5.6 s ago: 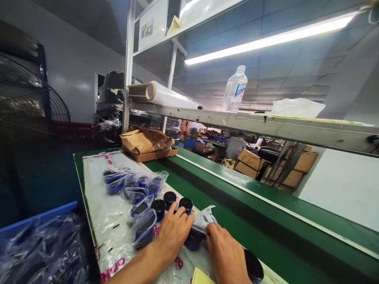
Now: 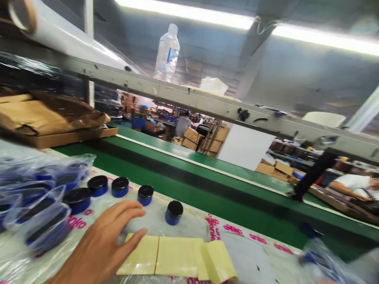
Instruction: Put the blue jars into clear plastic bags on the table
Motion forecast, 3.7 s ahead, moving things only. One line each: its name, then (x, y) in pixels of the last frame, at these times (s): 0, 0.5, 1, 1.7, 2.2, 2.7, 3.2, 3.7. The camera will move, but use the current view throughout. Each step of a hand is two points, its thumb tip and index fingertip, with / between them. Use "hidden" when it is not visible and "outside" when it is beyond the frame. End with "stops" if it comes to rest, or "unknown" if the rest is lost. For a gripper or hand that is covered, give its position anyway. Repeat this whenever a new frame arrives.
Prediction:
blue jar with black lid: hidden (110, 226) (110, 226) (110, 226) (110, 226) (110, 228) (117, 228) (116, 220)
clear plastic bag: hidden (169, 226) (139, 221) (130, 211) (128, 194) (120, 215) (123, 223) (123, 216)
left hand: (141, 230)/(144, 215) (175, 239)/(166, 231) (124, 215)/(132, 215) (104, 206)/(119, 197) (106, 204)/(112, 200) (87, 232)/(101, 228) (90, 234)/(103, 239) (98, 221)/(103, 220)

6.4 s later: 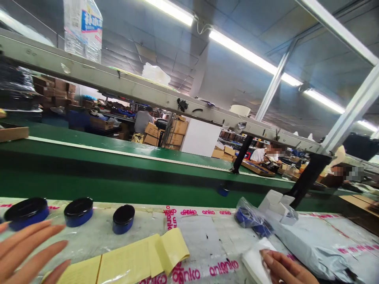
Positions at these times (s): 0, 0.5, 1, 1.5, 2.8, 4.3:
blue jar with black lid: (79, 211) (79, 211) (79, 211) (79, 211) (79, 218) (76, 222)
clear plastic bag: hidden hidden (111, 200) (97, 200) (96, 204) (87, 219)

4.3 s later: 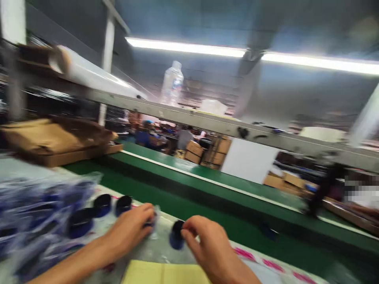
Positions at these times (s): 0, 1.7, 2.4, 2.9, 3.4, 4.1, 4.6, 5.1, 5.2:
blue jar with black lid: (150, 219) hidden (160, 225) stops
blue jar with black lid: (123, 205) (123, 205) (123, 205) (123, 205) (123, 205) (123, 205) (123, 215) stops
clear plastic bag: hidden outside (220, 247) (170, 213) (135, 195) (129, 201) (127, 204) stops
right hand: (187, 233)/(183, 236) outside unknown

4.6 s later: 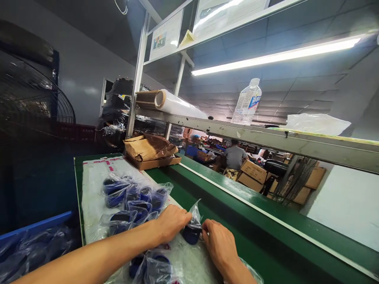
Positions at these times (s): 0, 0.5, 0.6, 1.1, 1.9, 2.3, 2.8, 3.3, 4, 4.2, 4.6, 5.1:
blue jar with black lid: (191, 232) (193, 233) (193, 233) (196, 242) (197, 243) (199, 236) (214, 250) (210, 247) (212, 263) (213, 260) (211, 263) (213, 270)
clear plastic bag: (194, 220) (193, 223) (193, 223) (198, 227) (200, 232) (202, 229) (215, 249) (212, 246) (211, 266) (211, 262) (209, 265) (213, 271)
clear plastic bag: hidden hidden hidden hidden hidden hidden hidden hidden (164, 227) (169, 229) (172, 236) (188, 253)
left hand: (181, 225)/(186, 224) (178, 227)/(186, 223) (177, 230)/(185, 224) (189, 238)/(185, 240) (188, 250)/(184, 249) (185, 240)/(184, 245) (198, 228)/(200, 228) (207, 221)/(202, 226) (193, 202)/(187, 204) (195, 205)/(191, 204) (200, 216)/(194, 215) (212, 227)/(207, 216)
right hand: (208, 230)/(204, 232) (203, 227)/(206, 230) (205, 228)/(206, 231) (213, 249)/(207, 248) (207, 263)/(205, 260) (207, 254)/(202, 257) (234, 237)/(229, 241) (216, 265)/(205, 255) (221, 257)/(218, 254) (220, 281)/(210, 267) (222, 268)/(218, 265) (199, 232)/(197, 242)

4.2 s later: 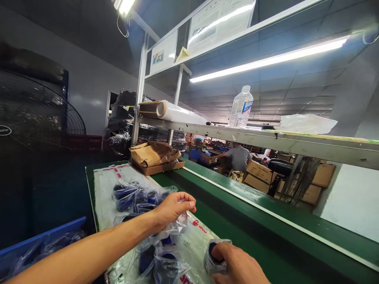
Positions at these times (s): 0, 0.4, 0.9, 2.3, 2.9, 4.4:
clear plastic bag: (175, 226) (177, 232) (193, 247) (190, 236) (195, 232) (183, 196)
left hand: (197, 203)/(194, 204) (202, 213)/(197, 213) (212, 221)/(208, 214) (204, 217)/(195, 211) (208, 222)/(200, 223) (175, 206)/(175, 203)
right hand: (224, 275)/(215, 262) (226, 263)/(222, 260) (202, 227)/(201, 238) (210, 210)/(204, 215) (199, 216)/(205, 226) (183, 204)/(185, 207)

